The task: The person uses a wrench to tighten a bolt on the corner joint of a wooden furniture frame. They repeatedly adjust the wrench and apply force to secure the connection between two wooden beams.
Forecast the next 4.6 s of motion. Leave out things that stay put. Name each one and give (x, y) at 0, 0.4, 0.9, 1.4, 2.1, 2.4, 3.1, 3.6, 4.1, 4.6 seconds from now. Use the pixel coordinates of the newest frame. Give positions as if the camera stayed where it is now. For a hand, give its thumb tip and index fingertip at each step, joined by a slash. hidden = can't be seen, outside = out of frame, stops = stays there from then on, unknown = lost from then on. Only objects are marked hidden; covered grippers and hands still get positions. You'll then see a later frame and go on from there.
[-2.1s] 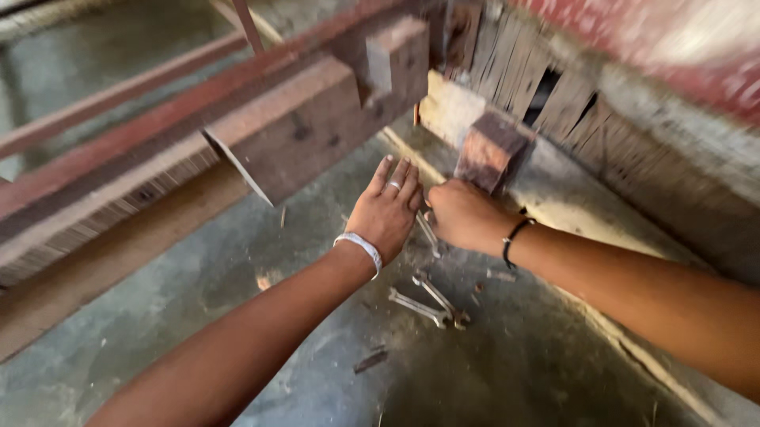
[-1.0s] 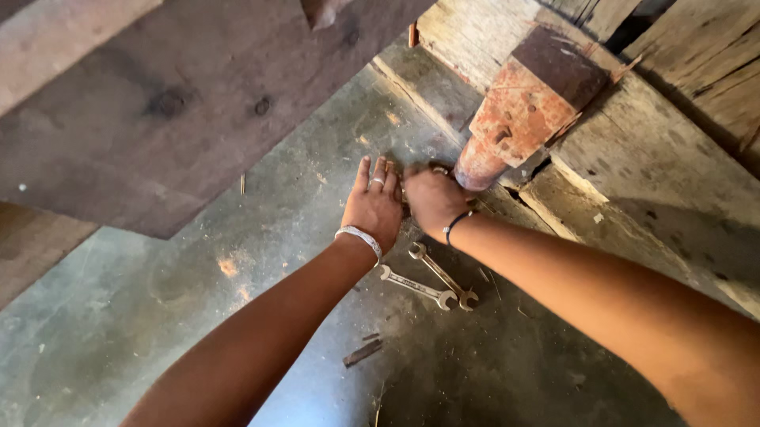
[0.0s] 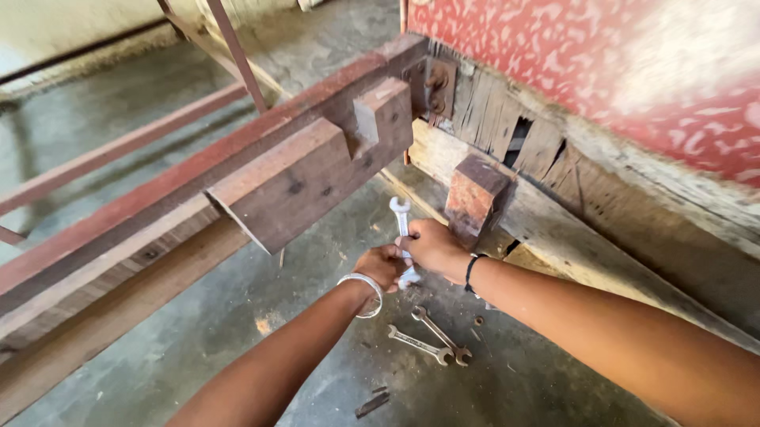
silver open-end wrench: (404, 237) (443, 207) (507, 131) outside outside outside (487, 97) (500, 62) (517, 30) outside
left hand: (406, 262)/(409, 262) (414, 192)/(409, 212) (427, 116)/(450, 120) (423, 80)/(410, 61) (409, 113)/(361, 49) (410, 106)/(362, 58) (415, 124)/(366, 58) (415, 131)/(362, 48) (414, 123)/(363, 55) (412, 119)/(363, 50)
right hand: (397, 241)/(402, 250) (434, 202)/(431, 207) (477, 160)/(473, 165) outside outside outside (481, 154)/(483, 161) (510, 120)/(509, 131) (535, 99)/(545, 106) outside

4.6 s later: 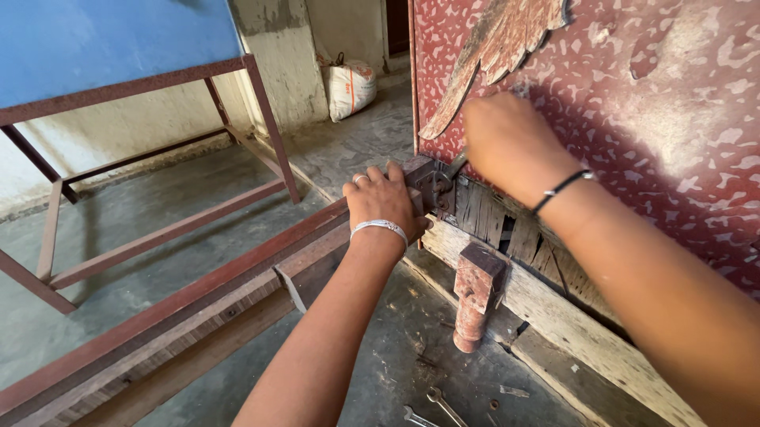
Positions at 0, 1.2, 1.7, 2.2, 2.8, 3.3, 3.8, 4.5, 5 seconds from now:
silver open-end wrench: (463, 158) (479, 186) (467, 164) (458, 163) (463, 203) (459, 216) (478, 179) (461, 164) (459, 163)
right hand: (483, 137)/(486, 140) (508, 207)/(512, 213) (489, 152)/(496, 150) (479, 136)/(480, 134) (484, 221)/(486, 225) (476, 249)/(478, 252) (487, 180)/(506, 180) (474, 141)/(484, 137) (472, 139)/(472, 135)

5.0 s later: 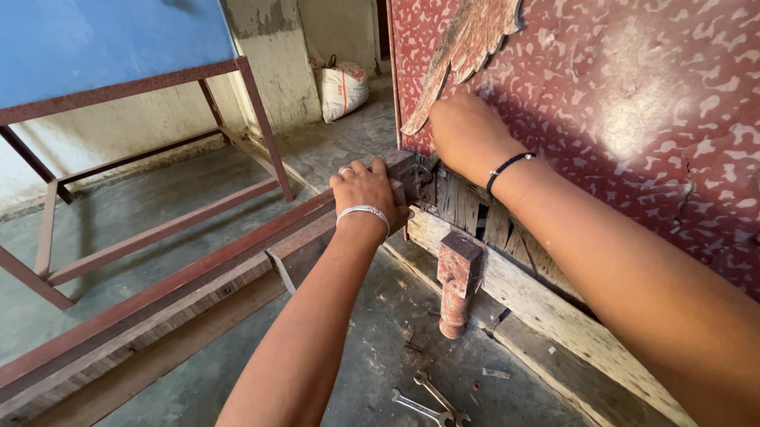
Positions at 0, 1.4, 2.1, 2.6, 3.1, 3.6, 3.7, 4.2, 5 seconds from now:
silver open-end wrench: (435, 157) (424, 152) (445, 216) (445, 203) (438, 142) (415, 135) (412, 138) (403, 140) (443, 176)
right hand: (446, 134)/(446, 130) (427, 131)/(435, 139) (456, 253)/(460, 257) (467, 232)/(472, 238) (432, 121)/(450, 125) (406, 105)/(421, 107) (407, 108)/(417, 108) (391, 117)/(400, 113) (466, 174)/(472, 173)

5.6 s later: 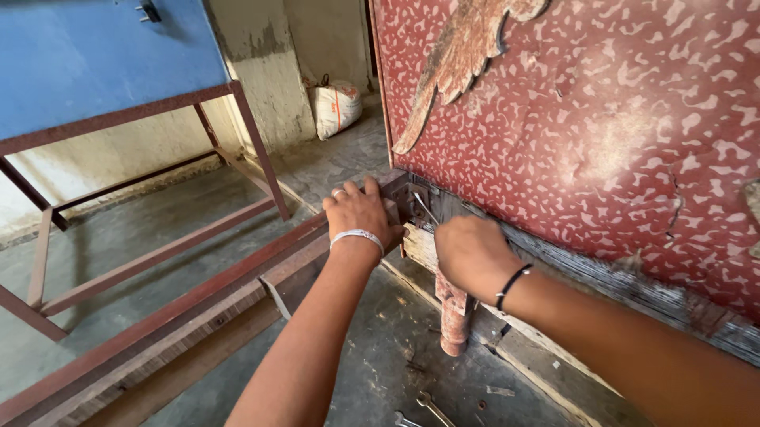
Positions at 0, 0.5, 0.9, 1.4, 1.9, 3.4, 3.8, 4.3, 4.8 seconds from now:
silver open-end wrench: (433, 219) (439, 189) (413, 168) (432, 209) (436, 206) (423, 171) (412, 161) (404, 162) (427, 181)
right hand: (453, 253)/(454, 255) (463, 182)/(472, 192) (410, 134)/(416, 132) (456, 221)/(457, 224) (457, 210)/(456, 214) (425, 155)/(438, 155) (406, 137)/(406, 125) (393, 136)/(390, 132) (423, 164)/(441, 156)

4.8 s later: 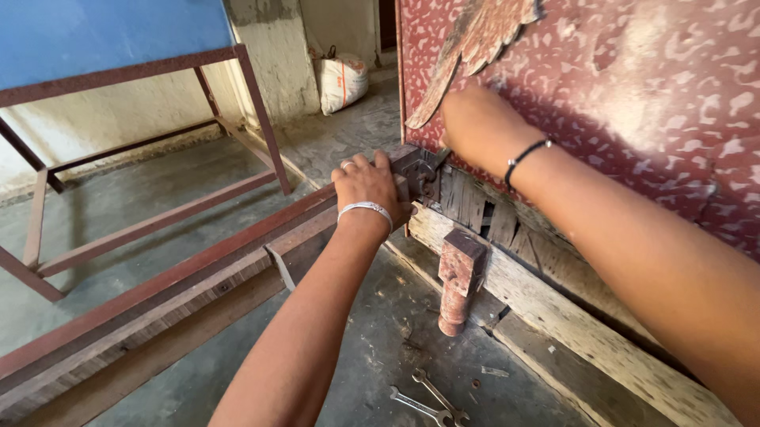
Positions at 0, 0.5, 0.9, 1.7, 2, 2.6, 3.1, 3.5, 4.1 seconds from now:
silver open-end wrench: (442, 155) (450, 209) (445, 196) (442, 135) (431, 140) (438, 184) (442, 194) (457, 212) (434, 135)
right hand: (439, 138)/(458, 130) (466, 239)/(467, 243) (465, 228)/(466, 232) (441, 112)/(459, 104) (431, 113)/(446, 112) (460, 200)/(460, 204) (464, 222)/(464, 226) (474, 217)/(477, 216) (437, 103)/(448, 93)

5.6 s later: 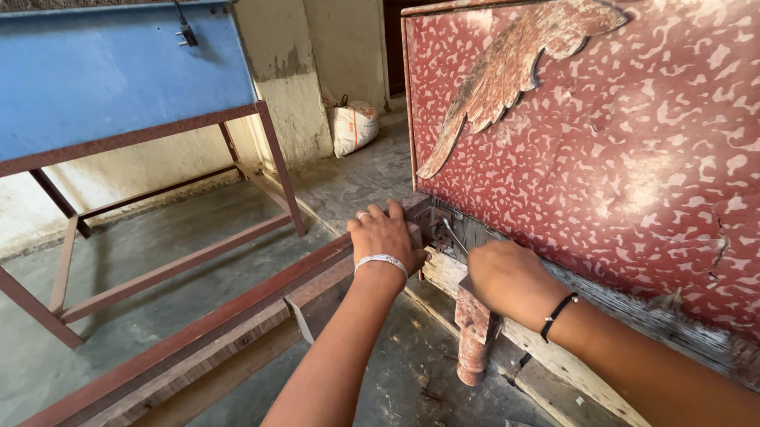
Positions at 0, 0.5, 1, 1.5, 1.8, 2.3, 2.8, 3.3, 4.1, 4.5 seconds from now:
silver open-end wrench: (461, 246) (460, 273) (459, 196) (450, 197) (437, 188) (453, 209) (461, 250) (475, 238) (446, 189) (443, 193)
left hand: (424, 257)/(387, 202) (424, 250)/(399, 198) (428, 246)/(402, 195) (428, 249)/(401, 195) (427, 243)/(393, 201) stops
right hand: (478, 273)/(483, 275) (475, 268)/(486, 263) (469, 176)/(473, 173) (466, 172)/(463, 169) (432, 162)/(431, 159) (477, 189)/(478, 192) (478, 283)/(479, 284) (482, 241)/(491, 239) (447, 165)/(447, 164) (445, 168)/(443, 167)

